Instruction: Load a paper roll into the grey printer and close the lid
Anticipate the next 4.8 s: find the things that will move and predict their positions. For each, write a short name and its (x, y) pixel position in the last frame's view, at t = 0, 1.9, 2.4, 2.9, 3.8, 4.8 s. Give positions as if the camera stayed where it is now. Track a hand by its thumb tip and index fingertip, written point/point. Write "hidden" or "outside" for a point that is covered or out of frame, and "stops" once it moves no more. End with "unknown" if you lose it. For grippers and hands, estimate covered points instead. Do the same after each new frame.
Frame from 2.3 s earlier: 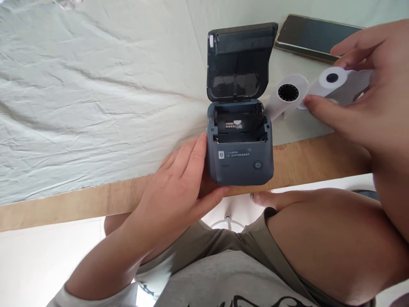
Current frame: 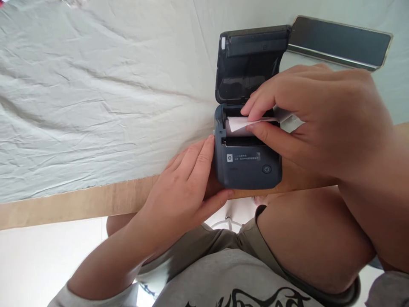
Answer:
grey printer's hinged lid: (249, 63) (249, 123) (245, 125) (245, 121) stops
left hand: (232, 186)/(221, 135) (222, 186)/(241, 157) (217, 179)/(230, 142) (238, 187)/(222, 130) (243, 182)/(224, 130) (241, 186)/(221, 122)
right hand: (250, 117)/(250, 122) (290, 129)/(259, 127) (279, 161)/(253, 129) (282, 161)/(263, 114) (284, 146)/(250, 117) (281, 137)/(261, 107)

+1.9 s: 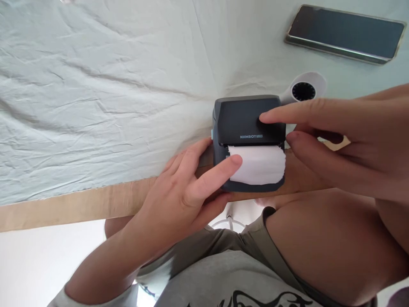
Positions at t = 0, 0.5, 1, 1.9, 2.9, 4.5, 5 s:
grey printer's hinged lid: (251, 122) (246, 124) (246, 120) (246, 120) (247, 117) (247, 57) (247, 57)
left hand: (222, 188)/(242, 158) (217, 180)/(230, 142) (239, 189)/(222, 129) (244, 184)/(224, 129) (242, 188)/(220, 121) (248, 194)/(216, 127) (243, 191)/(215, 127)
right hand: (295, 129)/(261, 126) (282, 162)/(255, 128) (286, 162)/(265, 112) (288, 146)/(252, 116) (285, 137)/(263, 104) unknown

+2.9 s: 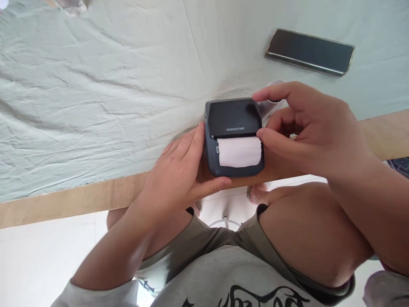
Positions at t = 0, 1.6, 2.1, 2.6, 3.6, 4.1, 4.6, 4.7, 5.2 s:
grey printer's hinged lid: (234, 118) (231, 70) stops
white paper roll with narrow core: hidden hidden (319, 86) (316, 77) stops

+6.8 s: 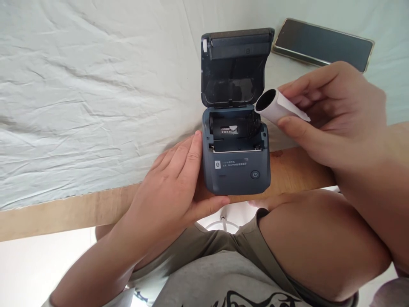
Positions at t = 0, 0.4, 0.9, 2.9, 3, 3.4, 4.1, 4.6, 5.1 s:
grey printer's hinged lid: (235, 67) (235, 67) (235, 67) hidden (237, 127) stops
white paper roll with wide black core: (280, 107) (277, 108) (238, 117) hidden hidden hidden hidden hidden hidden
left hand: (233, 198)/(205, 131) (232, 198)/(208, 132) (234, 201)/(208, 130) (221, 192)/(237, 172) (222, 192)/(238, 172) (229, 198)/(222, 144) (223, 190)/(222, 146) (229, 198)/(222, 139) (229, 197)/(208, 131)
right hand: (269, 120)/(272, 100) (271, 113)/(275, 110) (237, 120)/(243, 129) unknown

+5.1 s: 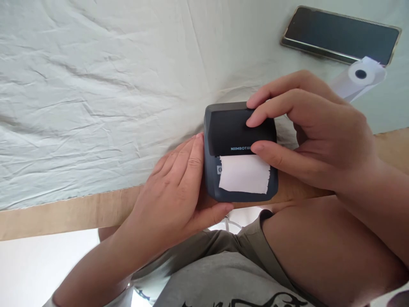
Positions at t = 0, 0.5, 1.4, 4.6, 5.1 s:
grey printer's hinged lid: (242, 131) (241, 131) (245, 126) (244, 63) (244, 63)
white paper roll with narrow core: (353, 82) (353, 82) (353, 82) (353, 82) (337, 90)
right hand: (248, 139)/(243, 130) (280, 142)/(253, 109) (268, 145)/(251, 103) unknown

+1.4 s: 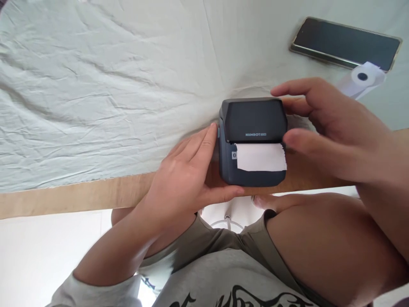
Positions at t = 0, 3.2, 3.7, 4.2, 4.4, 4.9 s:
grey printer's hinged lid: (255, 120) (257, 63) stops
white paper roll with narrow core: (357, 83) (357, 83) (339, 88) (320, 107) (310, 108) (311, 108)

